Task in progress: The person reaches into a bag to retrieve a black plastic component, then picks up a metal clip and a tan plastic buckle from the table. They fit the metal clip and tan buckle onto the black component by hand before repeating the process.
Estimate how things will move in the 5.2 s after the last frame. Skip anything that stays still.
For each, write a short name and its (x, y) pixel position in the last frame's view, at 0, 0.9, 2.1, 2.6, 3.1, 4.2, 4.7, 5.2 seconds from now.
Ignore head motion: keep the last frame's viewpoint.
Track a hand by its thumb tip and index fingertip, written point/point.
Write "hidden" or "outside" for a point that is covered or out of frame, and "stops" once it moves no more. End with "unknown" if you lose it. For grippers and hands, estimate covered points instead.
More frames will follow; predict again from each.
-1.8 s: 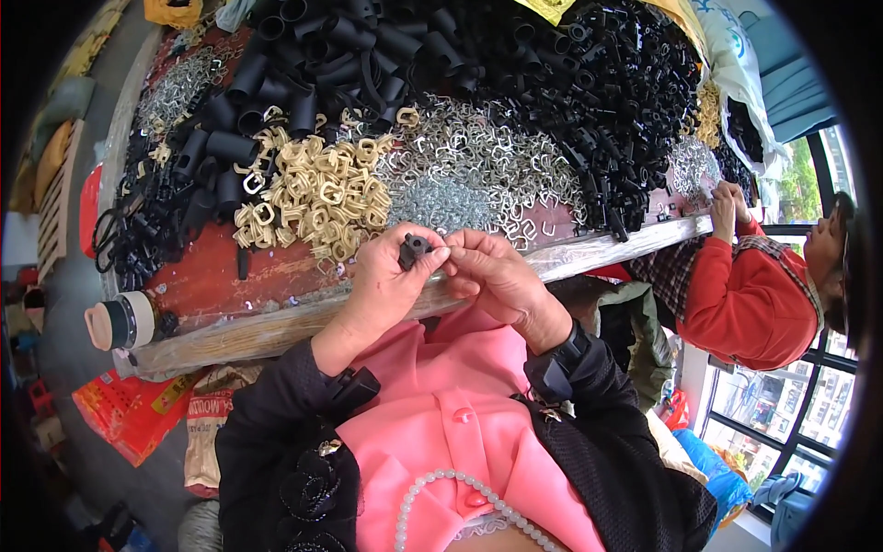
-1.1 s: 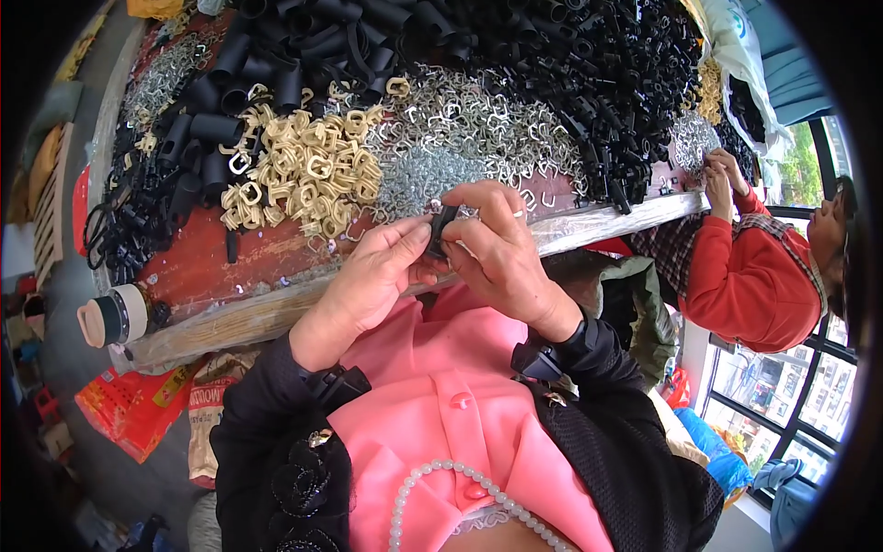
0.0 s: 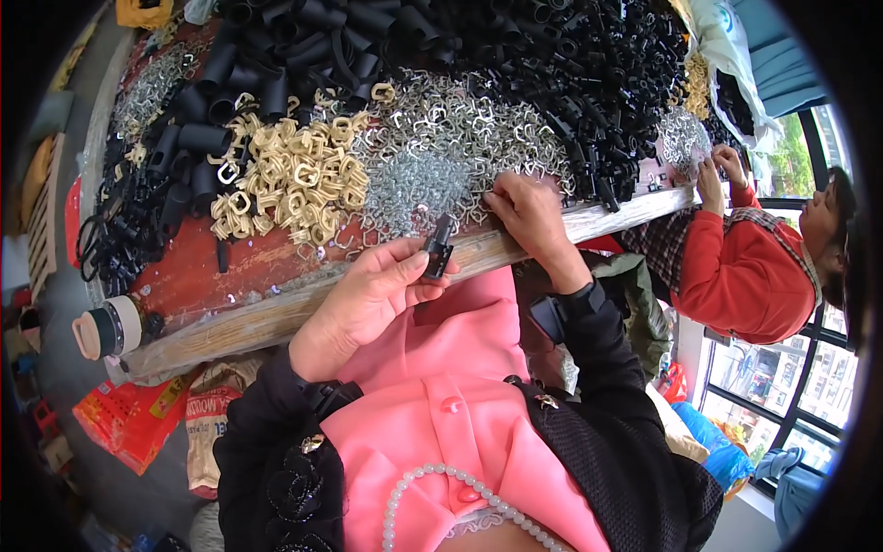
black plastic component: (439, 250) (453, 241) (441, 231) (452, 242) (452, 249) (294, 239) (304, 234) (251, 215)
silver metal clip: hidden hidden (462, 237) (458, 245) (452, 262) hidden hidden hidden
left hand: (419, 254)/(441, 244) (432, 246)/(458, 228) (422, 238)/(443, 229) (431, 250)/(446, 237) (433, 257)/(449, 244) (318, 267)/(303, 236) (309, 253)/(295, 224) (251, 235)/(256, 219)
right hand: (498, 202)/(506, 188) (463, 214)/(451, 218) (473, 238)/(475, 231) (475, 241)/(477, 247) (464, 265)/(475, 259) (460, 264)/(472, 261) (462, 271)/(471, 267) (444, 265)/(450, 260)

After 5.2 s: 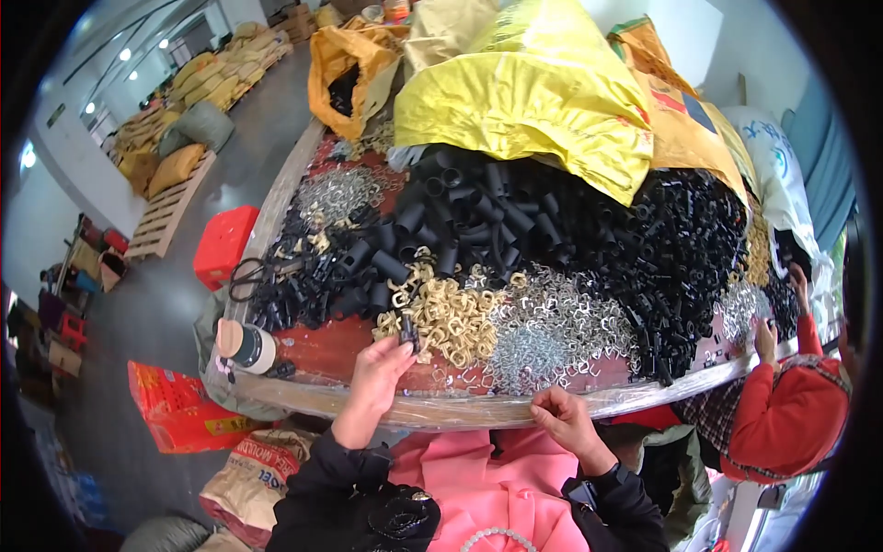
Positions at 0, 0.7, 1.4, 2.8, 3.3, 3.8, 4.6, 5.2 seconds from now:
black plastic component: (408, 334) (533, 389) (541, 381) (547, 397) (533, 413) (547, 404) (544, 407) (538, 407)
tan plastic buckle: hidden (549, 383) (553, 381) (557, 405) (543, 412) (554, 402) (546, 410) (534, 414)
left hand: (404, 347)/(410, 338) (528, 407)/(537, 384) (536, 401)/(547, 379) (534, 402)/(544, 393) (530, 412)/(538, 408) (533, 404)/(543, 400) (533, 406)/(540, 408) (530, 410)/(539, 411)
right hand: (532, 410)/(537, 408) (557, 382)/(552, 378) (569, 379)/(561, 379) (563, 400)/(568, 397) (554, 404)/(553, 408) (568, 394)/(563, 403) (556, 401)/(557, 405) (584, 397)/(594, 397)

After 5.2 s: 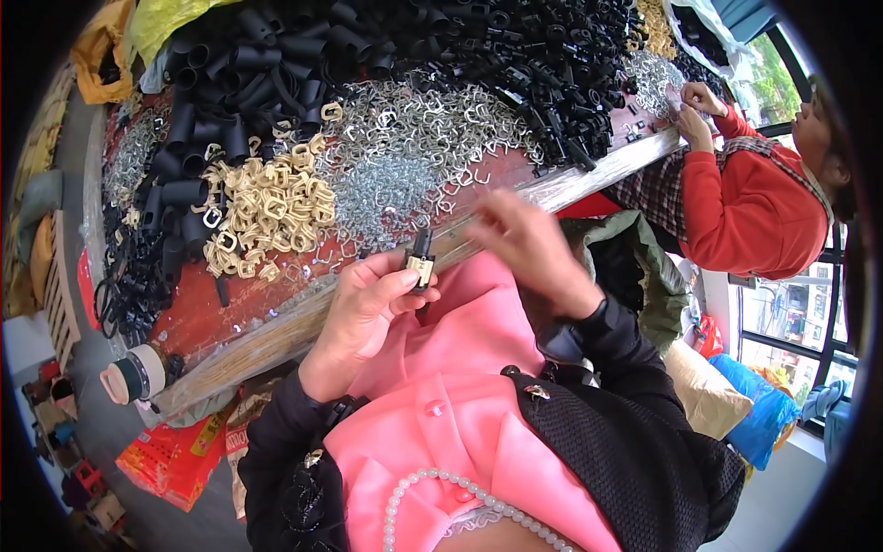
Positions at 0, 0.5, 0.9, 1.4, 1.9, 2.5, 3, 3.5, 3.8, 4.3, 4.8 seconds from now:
black plastic component: (419, 259) (419, 242) (428, 252) (431, 262) (405, 247) (403, 248) (407, 241) (430, 253) (354, 252) (165, 267) (350, 272)
tan plastic buckle: (419, 270) (423, 254) (430, 260) (433, 265) (405, 255) (405, 258) (411, 253) (293, 259) (237, 263) (171, 270) (349, 281)
left hand: (409, 269)/(425, 262) (410, 259)/(422, 243) (410, 261)/(426, 249) (418, 269)/(433, 258) (392, 252)/(413, 249) (391, 255)/(407, 250) (400, 255)/(412, 244) (418, 256)/(442, 250) (341, 263)/(364, 263) (161, 277)/(165, 264) (338, 293)/(342, 247)
right hand: (481, 219)/(495, 214) (497, 204)/(502, 188) (436, 260)/(444, 243) (435, 257)/(445, 250) (531, 181)/(530, 167) (490, 172)/(495, 161) (466, 200)/(468, 198) (436, 257)/(433, 242) (436, 259)/(423, 247) (443, 260)/(432, 253) (416, 285)/(413, 234)

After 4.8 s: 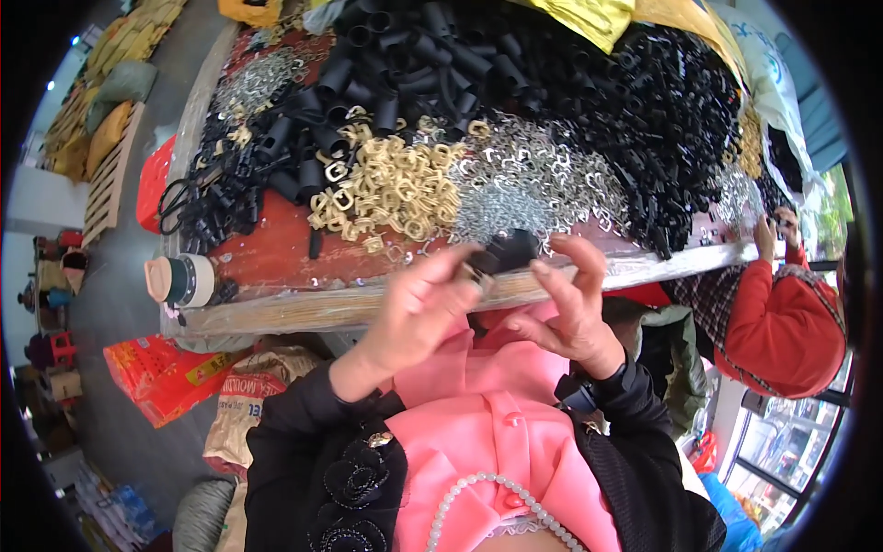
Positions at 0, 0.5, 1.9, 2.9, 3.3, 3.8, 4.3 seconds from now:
black plastic component: (477, 269) (521, 286) (504, 287) hidden hidden hidden hidden
tan plastic buckle: (473, 276) (527, 282) hidden hidden hidden hidden hidden
black plastic tube with square hole: (512, 251) (577, 280) (545, 300) (566, 329) (679, 350) hidden hidden
black plastic component: hidden hidden hidden hidden hidden (262, 232) (449, 257)
left hand: (465, 282)/(473, 247) (506, 285)/(517, 273) (514, 286)/(517, 276) (546, 320)/(550, 282) (303, 224)/(287, 204) (275, 231)/(268, 223) (434, 253)/(447, 240)
right hand: (518, 302)/(541, 258) (565, 303)/(580, 263) (532, 321)/(552, 282) (552, 354)/(550, 289) (678, 346)/(686, 338) (646, 288)/(652, 275) (549, 245)/(549, 236)

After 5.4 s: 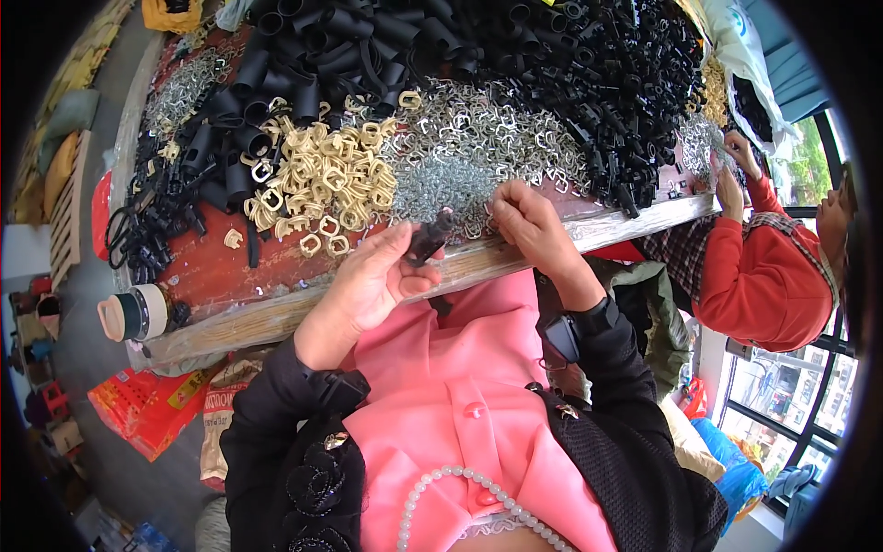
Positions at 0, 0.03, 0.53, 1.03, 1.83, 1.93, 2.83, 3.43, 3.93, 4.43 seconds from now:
black plastic component: (429, 237) (434, 237) (447, 243) (416, 206) (468, 242) (470, 244) (470, 251) (469, 233) (492, 256) (477, 245)
silver metal clip: hidden hidden hidden hidden hidden hidden hidden (542, 176) (519, 208) (491, 247)
left hand: (403, 229)/(429, 230) (408, 228)/(433, 229) (472, 235)/(466, 231) (450, 212)/(441, 218) (456, 227)/(475, 226) (458, 228)/(479, 225) (451, 252)/(473, 240) (447, 240)/(465, 229) (472, 260)/(497, 243) (454, 246)/(478, 237)
right hand: (496, 204)/(498, 208) (493, 208)/(495, 215) (482, 230)/(476, 242) (477, 223)/(478, 218) (489, 253)/(486, 241) (486, 258)/(483, 246) (521, 208)/(522, 187) (553, 178)/(548, 183) (508, 241)/(502, 248) (497, 256)/(498, 245)

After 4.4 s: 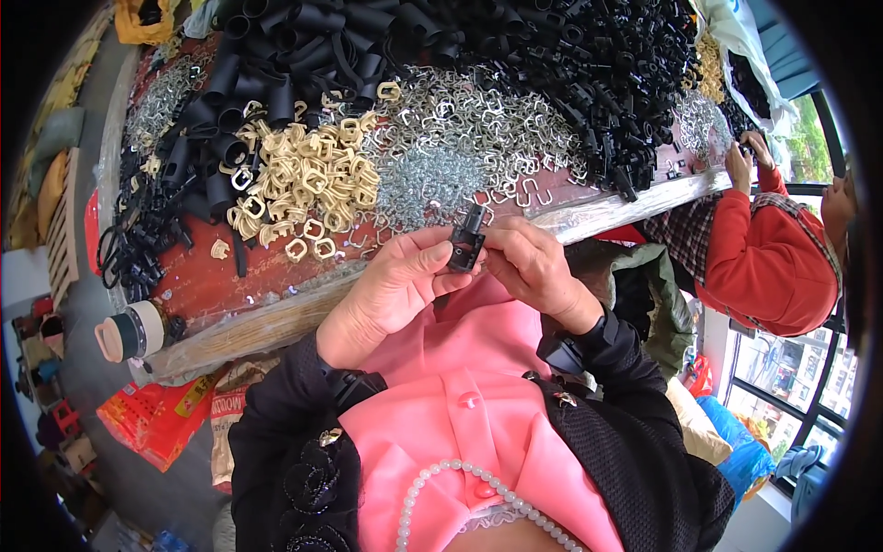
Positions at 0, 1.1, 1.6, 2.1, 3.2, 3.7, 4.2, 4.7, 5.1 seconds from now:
black plastic component: (466, 240) (467, 245) (445, 244) (322, 210) (393, 194) (404, 206) (407, 216) (435, 237) (439, 238)
silver metal clip: (481, 241) (470, 259) (451, 256) (329, 219) (401, 203) (412, 217) (414, 227) hidden hidden
tan plastic buckle: hidden hidden hidden hidden (423, 202) (430, 231) (437, 241) (446, 253) (440, 250)
left hand: (441, 244)/(468, 231) (457, 259)/(469, 242) (434, 262)/(446, 247) (322, 232)/(325, 210) (382, 217)/(391, 196) (392, 226)/(406, 208) (394, 235)/(410, 219) (415, 249)/(429, 233) (415, 249)/(432, 240)
right hand: (488, 250)/(489, 239) (479, 272)/(486, 258) (517, 212)/(534, 201) (537, 159)/(542, 154) (425, 216)/(436, 192) (430, 252)/(440, 220) (449, 258)/(434, 244) (457, 250)/(465, 240) (451, 244)/(456, 246)

